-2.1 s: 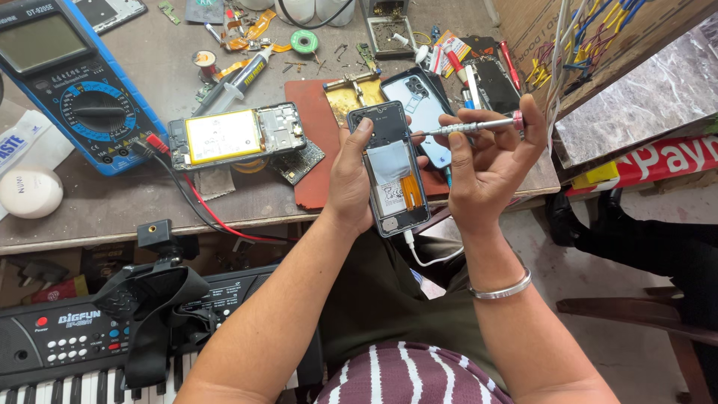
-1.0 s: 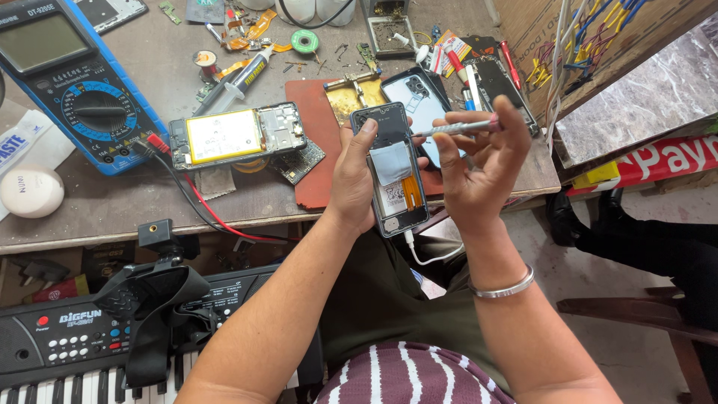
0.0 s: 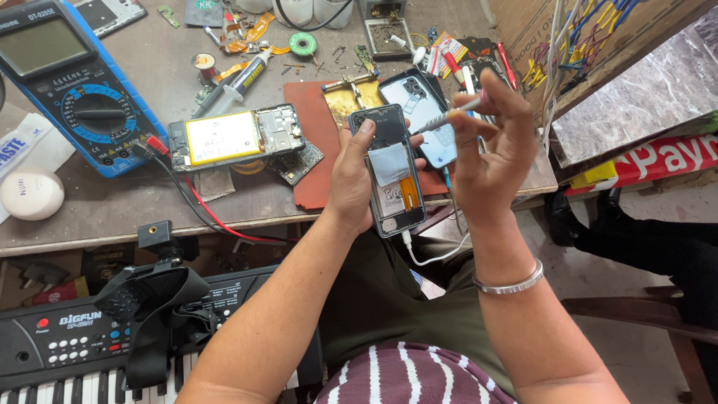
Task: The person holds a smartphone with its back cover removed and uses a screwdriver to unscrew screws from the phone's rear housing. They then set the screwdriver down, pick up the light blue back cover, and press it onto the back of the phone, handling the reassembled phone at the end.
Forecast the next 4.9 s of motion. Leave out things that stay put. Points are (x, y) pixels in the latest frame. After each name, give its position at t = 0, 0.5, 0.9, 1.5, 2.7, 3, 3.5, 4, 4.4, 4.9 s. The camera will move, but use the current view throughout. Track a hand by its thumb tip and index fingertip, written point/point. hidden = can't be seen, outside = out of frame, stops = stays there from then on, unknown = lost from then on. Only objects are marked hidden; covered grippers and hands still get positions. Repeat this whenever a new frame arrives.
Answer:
black smartphone without back cover: (388, 171) (388, 170) (387, 170) (380, 170) (379, 167) (379, 168) (380, 169) (382, 169) (382, 166) (372, 160)
silver precision screwdriver with pink cap: (449, 116) (526, 104) (515, 109) (521, 115) (497, 112) (478, 119) (475, 120) (484, 118) stops
left hand: (367, 121)/(378, 118) (357, 119)/(398, 114) (349, 118)/(402, 112) (335, 121)/(394, 111) (344, 114)/(391, 112) (346, 115)/(393, 116) (349, 115)/(396, 118) (345, 116)/(393, 113) (339, 113)/(391, 109) (324, 136)/(373, 98)
right hand: (450, 118)/(486, 89) (518, 95)/(596, 80) (510, 92)/(577, 68) (516, 101)/(586, 81) (481, 107)/(550, 70) (467, 118)/(526, 78) (465, 121)/(520, 81) (473, 118)/(532, 86) (475, 116)/(537, 83) (479, 113)/(542, 82)

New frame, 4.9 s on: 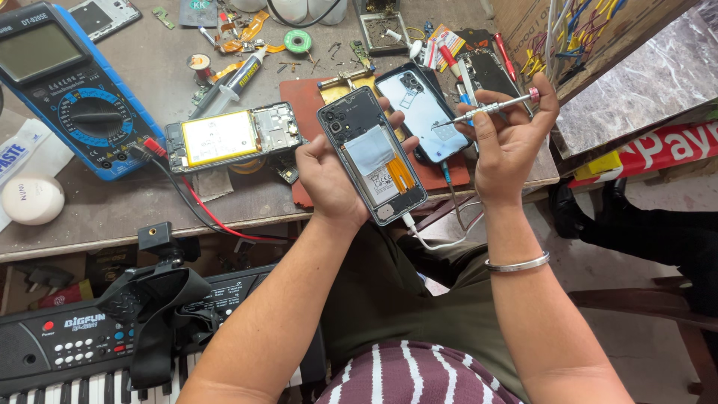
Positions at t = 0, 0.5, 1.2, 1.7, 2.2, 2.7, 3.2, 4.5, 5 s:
black smartphone without back cover: (371, 156) (367, 132) (361, 120) (362, 115) stops
silver precision screwdriver with pink cap: (488, 109) (489, 108) (487, 108) (488, 108) (498, 113) (450, 141) (441, 144) (444, 145) (425, 150)
left hand: (322, 133)/(371, 93) (318, 113)/(364, 84) (326, 111)/(368, 79) (318, 107)/(370, 82) (369, 175)/(377, 88) (369, 174)/(378, 89) stops
right hand: (478, 106)/(542, 72) (478, 106)/(542, 72) (478, 108)/(540, 74) (478, 108)/(541, 74) (487, 118)/(555, 89) (436, 150)/(501, 113) (428, 153)/(486, 119) (432, 152)/(493, 119) (421, 169)/(463, 121)

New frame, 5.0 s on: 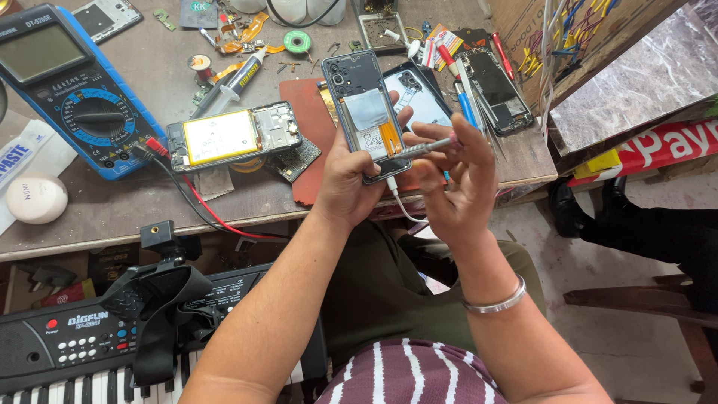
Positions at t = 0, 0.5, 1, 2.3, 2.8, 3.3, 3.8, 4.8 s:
silver precision screwdriver with pink cap: (424, 148) (414, 148) (414, 142) (506, 98) (465, 113) (470, 114) (485, 126) (452, 150)
left hand: (370, 171)/(379, 92) (364, 167)/(373, 89) (360, 168)/(376, 89) (361, 164)/(375, 88) stops
right hand: (420, 167)/(461, 120) (426, 142)/(440, 120) (414, 149)/(443, 112) (499, 103)/(575, 77) (461, 119)/(511, 80) (467, 120)/(519, 84) (479, 132)/(546, 104) (444, 158)/(498, 122)

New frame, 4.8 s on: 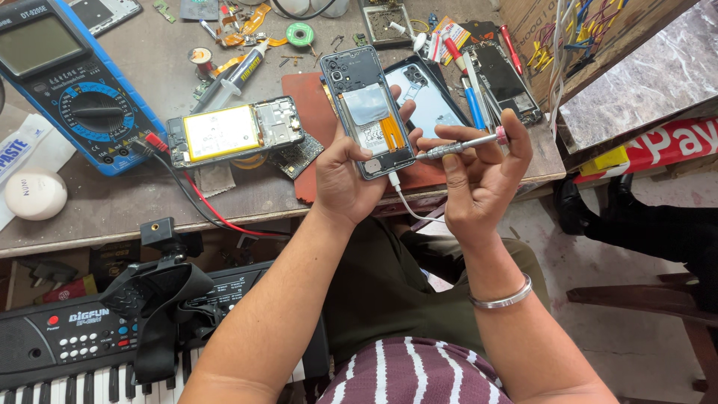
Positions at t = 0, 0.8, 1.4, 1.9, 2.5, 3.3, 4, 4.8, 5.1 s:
silver precision screwdriver with pink cap: (458, 147) (457, 147) (435, 152) (440, 149) (446, 133) (502, 126) (499, 127) (473, 133) (468, 133)
right hand: (449, 154)/(506, 118) (448, 155)/(503, 121) (427, 165)/(464, 128) (441, 143)/(468, 122) (424, 151)/(481, 105) (491, 131)/(561, 101) (486, 133)/(554, 103) (459, 139)/(538, 108) (454, 141)/(529, 107)

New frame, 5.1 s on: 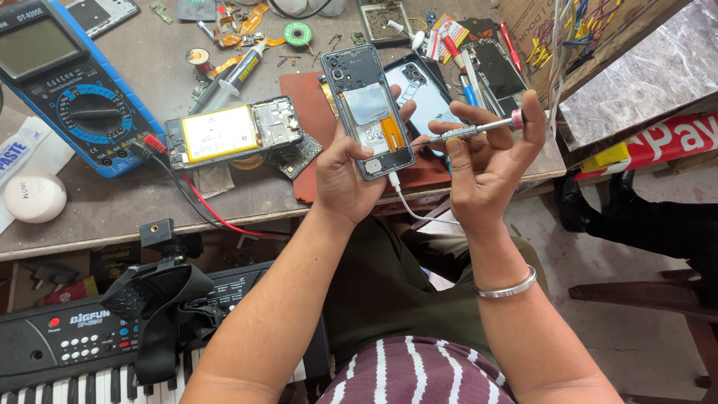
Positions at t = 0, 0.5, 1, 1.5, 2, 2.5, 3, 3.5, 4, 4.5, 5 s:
silver precision screwdriver with pink cap: (468, 131) (463, 133) (459, 126) (454, 125) (459, 121) (465, 114) (465, 111) (463, 110) (462, 109) (452, 113) (459, 114)
right hand: (453, 139)/(529, 104) (447, 139)/(518, 102) (431, 141)/(513, 94) (429, 142)/(498, 91) (433, 138)/(513, 86) (436, 132)/(530, 82) (432, 128)/(523, 77) (433, 124)/(519, 73) (430, 126)/(516, 74) (428, 134)/(502, 73) (431, 129)/(513, 80)

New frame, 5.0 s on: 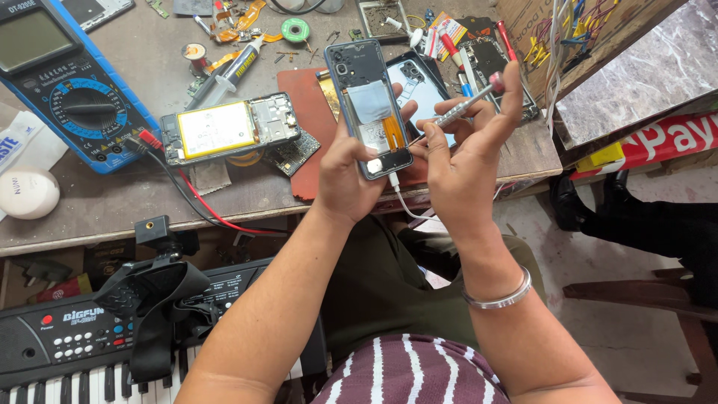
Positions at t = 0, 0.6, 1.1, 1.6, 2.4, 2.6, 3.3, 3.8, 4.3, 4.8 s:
black smartphone without back cover: (368, 108) (366, 109) (366, 108) (365, 109) (351, 108) (353, 108) stops
silver precision screwdriver with pink cap: (457, 112) (444, 121) (444, 138) (449, 114) (487, 113) (487, 116) (485, 116) (478, 122) (422, 133) (418, 134)
left hand: (365, 154)/(376, 79) (361, 152)/(377, 79) (362, 152)/(376, 79) (362, 152)/(376, 81) (349, 143)/(364, 77) (349, 142)/(365, 78) (351, 142)/(365, 77) (337, 113)/(368, 75) (319, 104)/(369, 75) (326, 105)/(369, 75)
right hand: (429, 127)/(511, 78) (415, 138)/(483, 92) (451, 121)/(486, 111) (442, 122)/(489, 90) (472, 121)/(537, 86) (473, 124)/(535, 86) (471, 123)/(531, 87) (461, 131)/(538, 94) (411, 144)/(477, 96) (407, 147)/(470, 98)

